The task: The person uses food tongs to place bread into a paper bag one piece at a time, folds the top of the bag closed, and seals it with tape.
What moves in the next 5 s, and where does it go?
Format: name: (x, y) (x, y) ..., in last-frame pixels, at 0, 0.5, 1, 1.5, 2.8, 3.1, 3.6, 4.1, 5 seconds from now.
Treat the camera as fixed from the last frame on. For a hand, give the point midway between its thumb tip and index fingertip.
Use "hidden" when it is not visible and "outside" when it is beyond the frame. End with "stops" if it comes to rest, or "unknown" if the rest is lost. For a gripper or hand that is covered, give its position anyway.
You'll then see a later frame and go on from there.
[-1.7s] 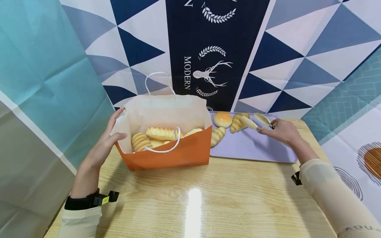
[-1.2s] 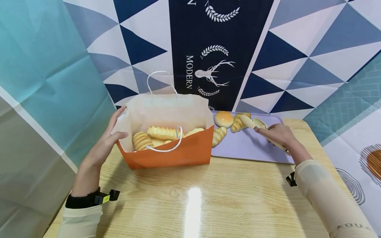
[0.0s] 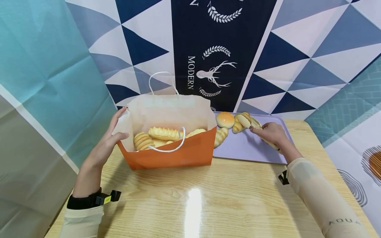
cream food tongs: (258, 130) (261, 129) (265, 121) (256, 108) (208, 113) (207, 112) (218, 109) (239, 107) (256, 113)
golden croissant: (240, 122) (242, 120) (241, 111) (229, 95) (178, 105) (178, 112) hidden hidden hidden
right hand: (262, 133) (264, 130) (267, 121) (259, 108) (214, 112) (214, 111) (223, 108) (244, 107) (262, 113)

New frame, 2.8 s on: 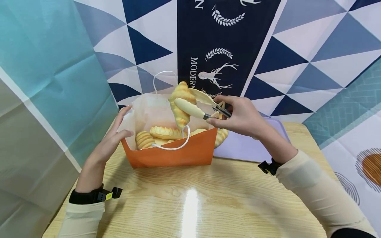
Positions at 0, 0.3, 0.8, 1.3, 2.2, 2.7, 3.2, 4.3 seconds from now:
cream food tongs: (211, 112) (210, 111) (220, 109) (240, 108) (256, 114) (249, 121) (242, 126) (236, 127)
right hand: (217, 112) (217, 111) (225, 108) (245, 108) (262, 114) (255, 121) (248, 129) (243, 131)

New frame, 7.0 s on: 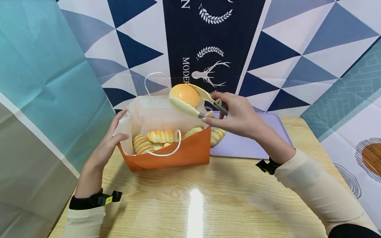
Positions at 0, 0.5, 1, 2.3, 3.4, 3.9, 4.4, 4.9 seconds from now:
cream food tongs: (207, 109) (204, 113) (208, 112) (250, 130) (240, 142) (236, 142) stops
round golden bun: (185, 97) (183, 103) (181, 134) stops
right hand: (214, 109) (211, 113) (214, 112) (255, 130) (246, 141) (242, 141) stops

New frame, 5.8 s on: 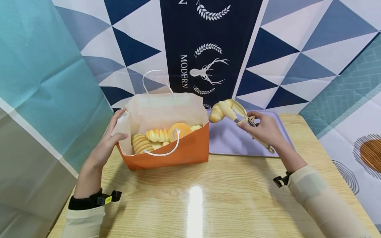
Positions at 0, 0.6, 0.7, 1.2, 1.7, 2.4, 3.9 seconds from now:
cream food tongs: (243, 121) (239, 102) (235, 101) (209, 99) (186, 99) (175, 98) (260, 100)
pale striped crescent roll: (220, 110) (211, 88) (206, 87) (176, 92) (153, 98) (154, 138) (154, 138)
right hand: (248, 120) (243, 100) (240, 99) (215, 100) (193, 101) (184, 100) (266, 97)

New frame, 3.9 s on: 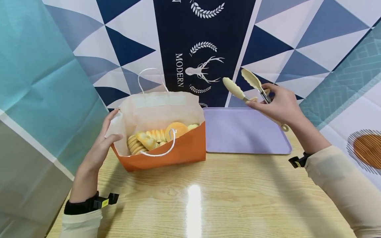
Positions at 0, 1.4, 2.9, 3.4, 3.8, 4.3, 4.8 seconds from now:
cream food tongs: (255, 98) (298, 127) (300, 136) (301, 137) stops
left hand: (125, 121) (126, 122) (124, 121) (117, 120) (125, 140) (137, 152) (139, 140)
right hand: (261, 95) (304, 130) (307, 138) (307, 135) (268, 118) (212, 142) (200, 135)

